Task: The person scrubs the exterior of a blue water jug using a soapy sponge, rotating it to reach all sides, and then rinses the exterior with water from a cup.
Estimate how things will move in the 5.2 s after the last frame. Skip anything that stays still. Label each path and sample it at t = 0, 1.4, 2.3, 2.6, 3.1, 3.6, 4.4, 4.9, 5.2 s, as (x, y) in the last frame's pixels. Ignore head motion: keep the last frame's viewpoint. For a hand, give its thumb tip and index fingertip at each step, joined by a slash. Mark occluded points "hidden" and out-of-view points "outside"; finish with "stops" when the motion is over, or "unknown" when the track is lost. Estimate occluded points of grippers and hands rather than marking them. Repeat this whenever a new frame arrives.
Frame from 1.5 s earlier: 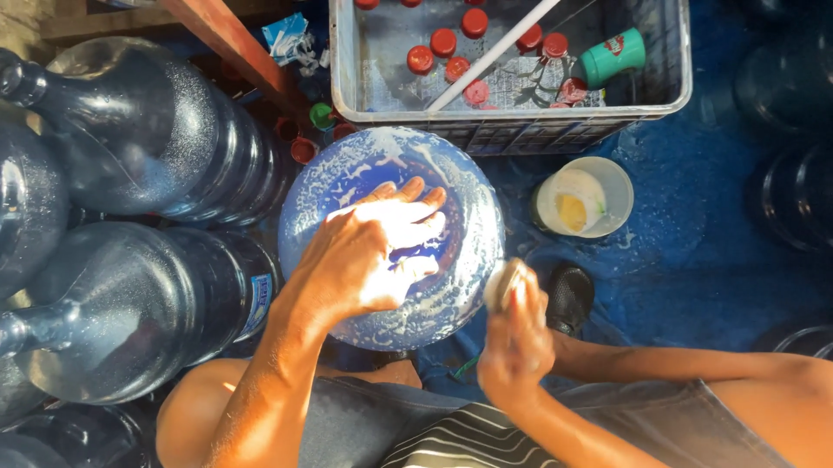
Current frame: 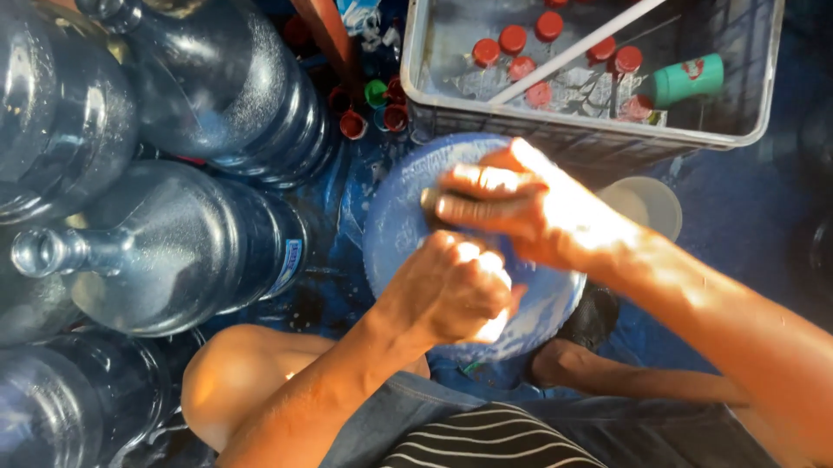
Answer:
blue water jug: (471, 250) (495, 240) (484, 223) (477, 210) (508, 222) (494, 212) (513, 184) (524, 158) (507, 151)
dark scrubbing sponge: (440, 204) (532, 197) (619, 231) (613, 220) stops
green plastic cup: (687, 79) (687, 79) (687, 79) (687, 79) (687, 79) (634, 134) (687, 53) (665, 90) (660, 85)
left hand: (517, 287)/(482, 297) (547, 338)/(531, 309) (444, 261)/(389, 160) (426, 225)/(383, 139) (456, 228)/(428, 145) (446, 216)/(403, 150) (462, 164)/(427, 122) (466, 123)/(449, 66) (457, 116)/(421, 78)
right hand: (470, 208)/(438, 194) (587, 217)/(531, 199) (626, 231)/(610, 216) (603, 170)/(562, 157) (672, 130)/(665, 129) (619, 112)/(660, 104) (655, 91)/(698, 1) (660, 121)/(670, 30) (650, 72)/(625, 49)

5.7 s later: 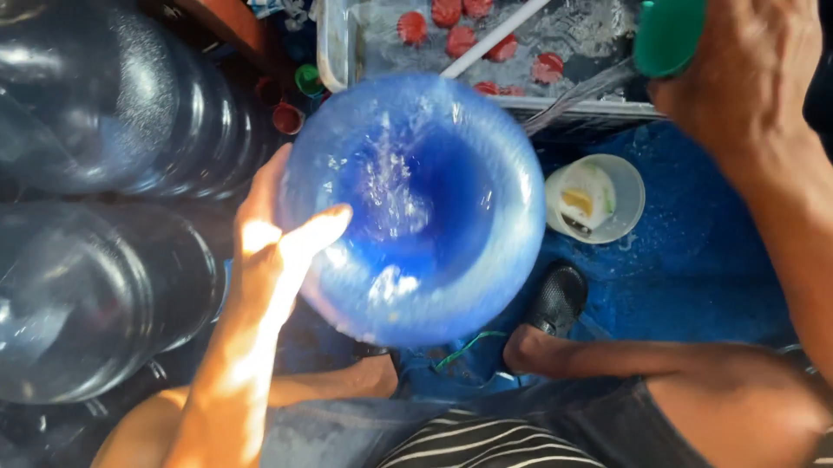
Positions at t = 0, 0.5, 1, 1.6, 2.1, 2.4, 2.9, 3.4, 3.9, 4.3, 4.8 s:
blue water jug: (410, 209) (382, 251) (406, 258) (449, 235) (415, 197) (413, 192) (426, 243) (412, 250) (424, 225) (453, 206) (471, 183)
green plastic cup: (673, 32) (604, 123) (641, 45) (631, 199) (601, 244) (609, 241) (724, 111) (610, 121) (630, 83) (640, 149) (689, 174)
left hand: (343, 210)/(304, 139) (309, 270)/(249, 203) (341, 272)/(310, 200) (379, 235)/(335, 165) (342, 194)/(295, 139) (361, 211)/(308, 160) (400, 269)/(333, 181) (386, 311)/(268, 181) (377, 255)/(289, 167) (374, 230)/(337, 148) (405, 190)/(344, 107)
right hand: (672, 64)/outside (587, 114)/(588, 88) (603, 94)/(651, 12) (604, 235)/(651, 142) (626, 243)/(604, 192) (658, 211)/(596, 186) (671, 122)/(757, 55) (595, 116)/(607, 100) (599, 125)/(645, 39) (620, 165)/(676, 83) (593, 221)/(648, 145)

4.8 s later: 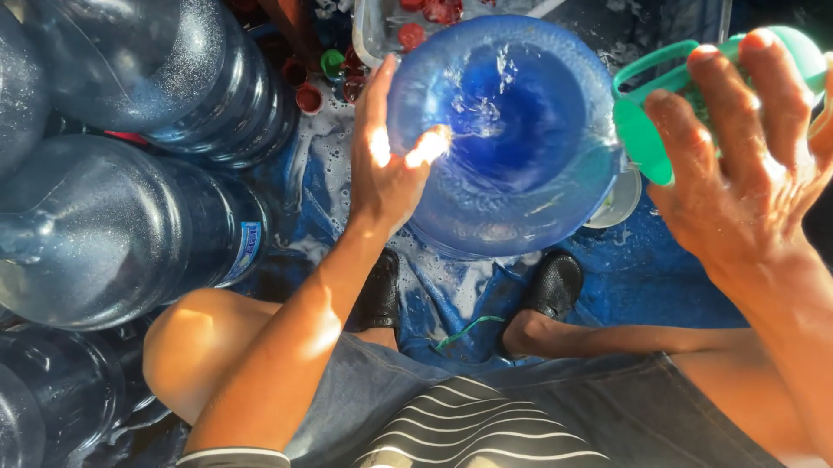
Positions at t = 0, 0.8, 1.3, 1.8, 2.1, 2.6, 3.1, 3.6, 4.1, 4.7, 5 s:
blue water jug: (501, 138) (556, 245) (494, 234) (406, 207) (417, 216) (418, 182) (416, 190) (412, 198) (415, 177) (389, 173) (389, 185)
green plastic cup: (703, 104) (743, 121) (709, 102) (601, 78) (561, 116) outside outside (533, 112) (531, 8) outside (564, 100)
left hand: (443, 139)/(392, 64) (436, 221)/(459, 231) (279, 130)/(311, 153) (413, 195)/(391, 157) (464, 216)/(459, 161) (496, 135)/(483, 88) (492, 129)/(463, 92) (436, 205)/(467, 178) (461, 137)/(464, 110) (435, 138)/(419, 118) (432, 205)/(429, 182)
right hand: (616, 155)/(665, 92) (664, 137)/(786, 85) (674, 129)/(760, 76) (589, 111)/(609, 52) (552, 137)/(560, 95) (547, 49)/outside (555, 28)/outside (550, 135)/(537, 93) (516, 57)/outside (533, 3)/outside (571, 114)/(563, 79)

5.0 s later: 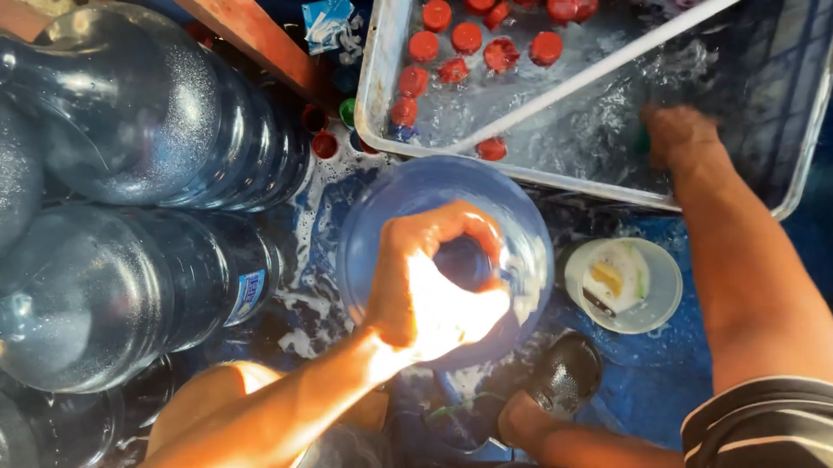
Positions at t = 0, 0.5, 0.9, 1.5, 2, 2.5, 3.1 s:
blue water jug: (446, 263) (462, 241) (463, 239) (445, 240) (436, 367) (465, 438) (467, 447)
green plastic cup: (647, 139) (634, 92) (594, 77) (657, 76) (712, 190) stops
left hand: (491, 288)/(491, 268) (527, 220)/(514, 192) (527, 199)/(531, 174) (523, 246)/(525, 215) (452, 336)/(440, 322) (426, 447)/(405, 420) (459, 399)/(462, 392)
right hand: (653, 152)/(647, 111) (612, 134)/(633, 56) (515, 81)/(526, 66) (633, 114)/(683, 35) (724, 221)/(778, 147) (804, 299)/outside (798, 311)/outside

